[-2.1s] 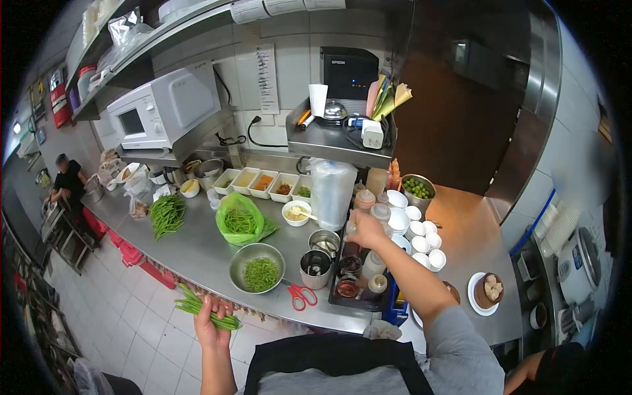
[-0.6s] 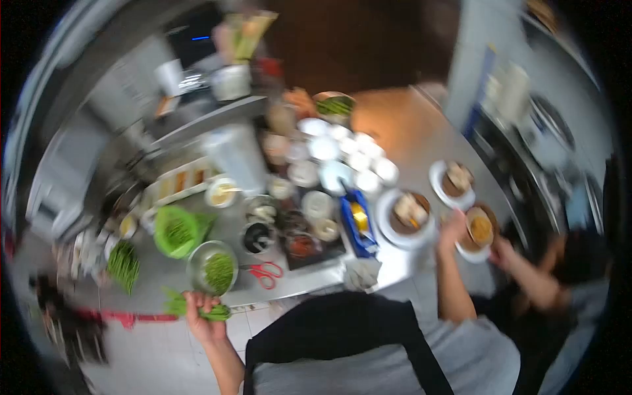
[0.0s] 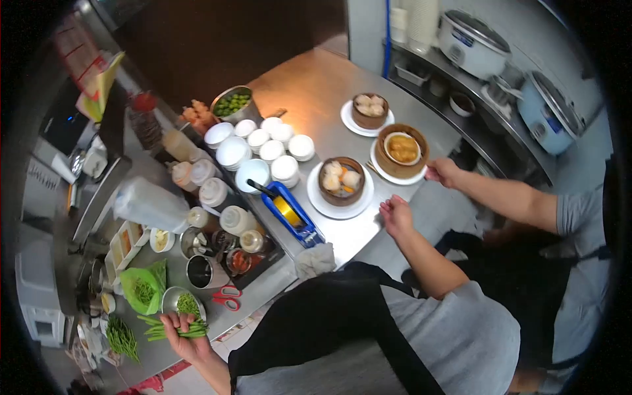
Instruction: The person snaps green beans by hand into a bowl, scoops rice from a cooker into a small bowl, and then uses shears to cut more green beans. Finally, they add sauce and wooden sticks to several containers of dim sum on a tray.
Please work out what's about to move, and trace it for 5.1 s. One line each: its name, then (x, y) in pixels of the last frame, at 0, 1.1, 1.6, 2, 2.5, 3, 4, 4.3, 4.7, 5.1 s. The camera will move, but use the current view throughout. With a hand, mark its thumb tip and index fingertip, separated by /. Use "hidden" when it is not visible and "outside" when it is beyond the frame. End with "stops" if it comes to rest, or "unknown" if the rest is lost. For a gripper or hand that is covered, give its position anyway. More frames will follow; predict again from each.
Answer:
bunch of green beans: (172, 328) (184, 373) (179, 369) (172, 386) (155, 346) (161, 330) (157, 369) (162, 390) (155, 379) (155, 360)
squeeze bottle of brown sauce: (201, 219) (201, 219) (201, 219) (193, 220) (248, 131) (435, 145) (198, 194) (170, 214) (204, 220) (195, 217)
left hand: (161, 320)/(167, 322) (174, 366)/(178, 368) (170, 363)/(173, 364) (163, 378)/(168, 380) (147, 341)/(151, 343) (152, 322)/(158, 325) (147, 363)/(149, 363) (153, 384)/(155, 385) (147, 373)/(150, 375) (150, 352)/(152, 354)
right hand: (387, 199)/(390, 194) (366, 155)/(360, 144) (202, 197)/(190, 187) (194, 230)/(176, 211) (220, 139)/(229, 106) (437, 162)/(432, 139) (181, 219)/(175, 193) (164, 240)/(156, 210) (192, 232)/(190, 203) (341, 170)/(344, 172)

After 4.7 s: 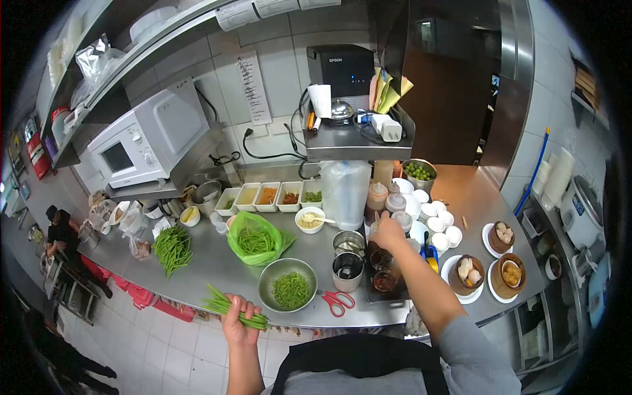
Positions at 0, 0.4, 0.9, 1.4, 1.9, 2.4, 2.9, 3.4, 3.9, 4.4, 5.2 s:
bunch of green beans: (235, 310) (283, 296) (444, 297) (457, 292) (475, 272) (493, 260) (490, 258) (483, 257) (484, 246) (480, 239) (488, 252)
bamboo steamer of yellow rolls on a plate: (509, 275) (509, 275) (509, 275) (510, 270) (509, 237) (498, 207) (489, 192) stops
bamboo steamer of four siu mai on a plate: (501, 237) (501, 237) (501, 237) (501, 237) (491, 207) (469, 194) (459, 188) stops
brown wooden clothespin: hidden hidden hidden (443, 201) (443, 201) (443, 201) (443, 201) (443, 201) (446, 199) (470, 177) hidden
left hand: (234, 299)/(233, 303) (288, 287)/(283, 290) (445, 288)/(441, 290) (457, 282)/(454, 286) (473, 263)/(471, 267) (491, 254)/(489, 257) (487, 251)/(484, 256) (479, 252)/(478, 255) (481, 239)/(478, 245) (477, 233)/(474, 237) (487, 245)/(482, 252)
right hand: (373, 236)/(386, 216) (498, 257)/(497, 260) (504, 309)/(499, 310) (505, 293)/(503, 294) (515, 255)/(513, 255) (507, 220)/(506, 220) (490, 206)/(491, 205) (454, 211)/(450, 211) (453, 203)/(451, 201) (468, 172)/(470, 172) (451, 205)/(449, 202)

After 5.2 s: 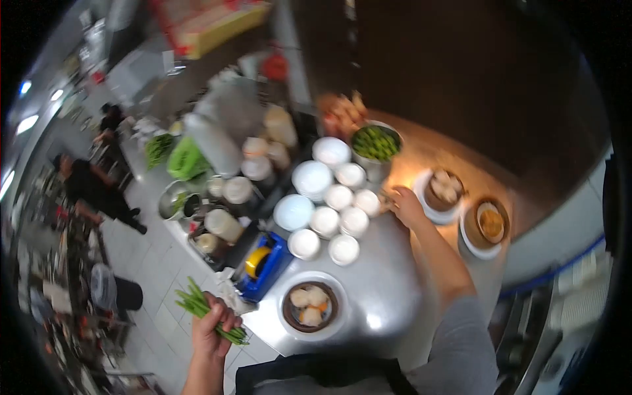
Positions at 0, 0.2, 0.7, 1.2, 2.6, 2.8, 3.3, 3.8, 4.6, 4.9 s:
bunch of green beans: (210, 314) (176, 333) (145, 340) (125, 326) (179, 289) (183, 285) (186, 287) (186, 294) (187, 291) (179, 302)
bamboo steamer of three white dumplings on a plate: (309, 306) (309, 306) (309, 306) (343, 314) (416, 300) stops
light wooden clothespin: (397, 244) (397, 244) (397, 244) (397, 244) (397, 244) (397, 244) (397, 244) (413, 258) (386, 213) (378, 226)
wooden clothespin with dark markings: hidden hidden (391, 199) (391, 199) hidden hidden (406, 202) (405, 202) (396, 201) (375, 231)
numbered wooden clothespin: hidden hidden hidden hidden hidden (384, 195) (384, 220) (384, 220) (384, 220) (377, 230)
left hand: (217, 306)/(213, 306) (182, 326)/(181, 324) (145, 333)/(147, 332) (124, 319)/(127, 319) (179, 279)/(178, 280) (184, 276)/(184, 277) (186, 277)/(186, 280) (184, 284)/(187, 286) (185, 282)/(190, 279) (177, 293)/(178, 291)
right hand: (391, 207)/(391, 202) (391, 202)/(391, 195) (349, 311)/(349, 306) (376, 324)/(378, 320) (393, 201)/(392, 198) (386, 200)/(384, 194) (407, 199)/(409, 193) (420, 260)/(416, 251) (394, 212)/(397, 203) (383, 237)/(385, 225)

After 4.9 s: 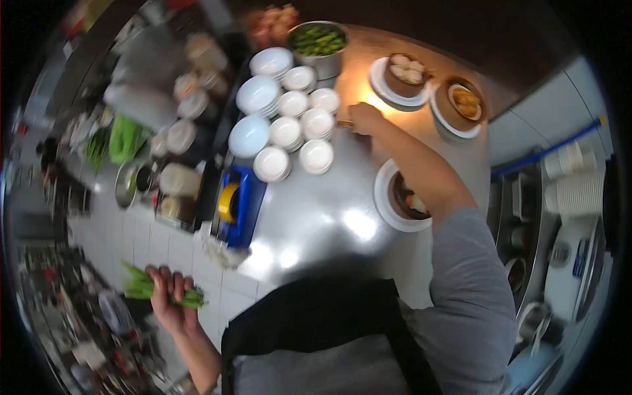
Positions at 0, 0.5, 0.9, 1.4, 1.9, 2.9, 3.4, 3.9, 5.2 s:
bunch of green beans: (163, 288) (171, 359) (150, 362) (130, 369) (98, 327) (76, 266) (71, 254) (62, 244) (97, 236)
light wooden clothespin: (345, 123) (314, 202) (304, 214) stops
wooden clothespin with dark markings: (342, 128) (314, 199) (313, 184) stops
numbered wooden clothespin: (345, 125) (310, 212) (301, 217) stops
wooden clothespin: hidden hidden hidden hidden hidden hidden (101, 185) hidden (353, 221)
left hand: (156, 279)/(156, 276) (166, 352)/(167, 351) (146, 357)/(149, 356) (125, 365)/(127, 366) (94, 325)/(96, 326) (75, 264)/(76, 265) (70, 251)/(71, 252) (60, 240)/(62, 242) (93, 227)/(94, 228)
right hand: (353, 133)/(352, 120) (323, 214)/(321, 202) (263, 247)/(261, 245) (179, 323)/(177, 318) (135, 273)/(134, 270) (103, 179)/(105, 177) (100, 189)/(102, 188) (116, 245)/(119, 243) (353, 226)/(369, 223)

